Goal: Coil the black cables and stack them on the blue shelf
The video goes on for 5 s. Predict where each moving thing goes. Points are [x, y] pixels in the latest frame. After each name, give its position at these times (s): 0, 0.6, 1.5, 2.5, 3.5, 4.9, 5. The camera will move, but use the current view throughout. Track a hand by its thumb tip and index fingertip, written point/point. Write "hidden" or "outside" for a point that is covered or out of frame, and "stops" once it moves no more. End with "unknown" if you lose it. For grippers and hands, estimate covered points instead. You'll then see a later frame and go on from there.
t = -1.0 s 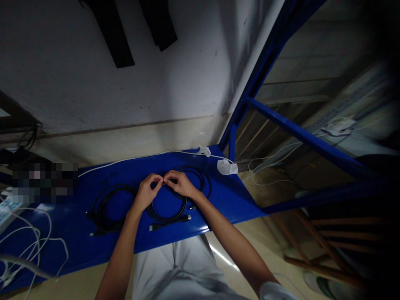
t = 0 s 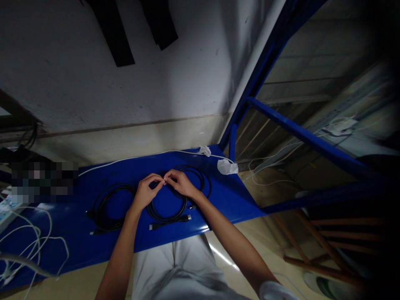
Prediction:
coiled black cable: [168, 203] [168, 202] [125, 205] [116, 209] stops
small coiled black cable: [196, 185] [196, 185] [196, 185] [187, 185] [177, 188] [171, 187] [172, 189]
left hand: [164, 182]/[164, 183] [164, 182]/[167, 180] [123, 182]/[125, 177] [111, 178]/[108, 176] unknown
right hand: [165, 179]/[164, 180] [168, 183]/[167, 180] [132, 232]/[122, 225] [190, 210]/[189, 194] [176, 209]/[177, 205] [166, 200]/[165, 196] [171, 202]/[169, 199]

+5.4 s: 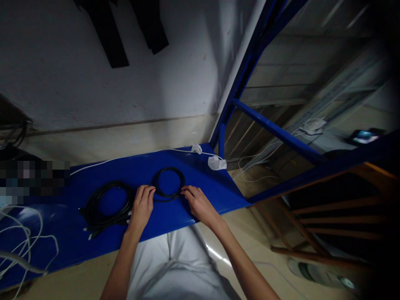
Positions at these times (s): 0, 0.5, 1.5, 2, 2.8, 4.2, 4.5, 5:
left hand: [153, 192]/[157, 189] [167, 188]/[171, 186] [175, 202]/[177, 200] [163, 188]/[164, 186] [165, 197]/[166, 195] [166, 196]/[169, 195] [166, 196]/[169, 195] [171, 196]/[174, 195]
right hand: [190, 198]/[178, 194] [187, 193]/[174, 185] [175, 194]/[175, 196] [187, 189]/[187, 190] [183, 194]/[183, 195] [171, 200]/[170, 200] [171, 199]/[174, 199] [174, 198]/[182, 194]

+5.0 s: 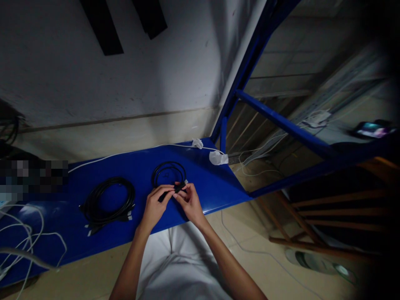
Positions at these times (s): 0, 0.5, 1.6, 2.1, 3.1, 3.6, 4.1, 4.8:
right hand: [176, 194]/[183, 190] [177, 192]/[186, 183] [175, 190]/[174, 191] stops

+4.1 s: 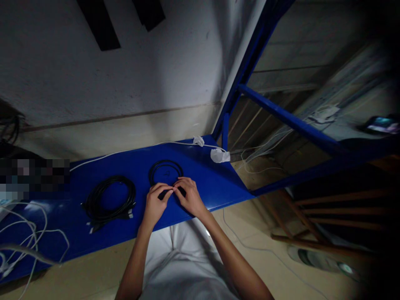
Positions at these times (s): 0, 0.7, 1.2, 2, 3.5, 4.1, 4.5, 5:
left hand: [171, 190]/[174, 189] [170, 190]/[171, 191] [171, 192]/[174, 194] [171, 190]/[170, 189] [173, 192]/[172, 190] [172, 192]/[175, 192] [167, 182]/[169, 179] [161, 154]/[162, 151]
right hand: [175, 188]/[173, 189] [175, 190]/[173, 190] [176, 187]/[174, 188] [174, 190]/[170, 191] [174, 189]/[173, 191] [174, 183]/[172, 181] [169, 171]/[168, 172] [166, 157]/[167, 158]

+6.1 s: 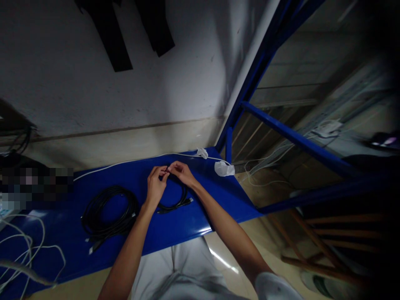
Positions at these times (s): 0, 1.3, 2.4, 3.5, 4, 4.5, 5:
left hand: [168, 172]/[168, 168] [167, 172]/[165, 171] [166, 178]/[166, 175] [166, 176]/[170, 175] stops

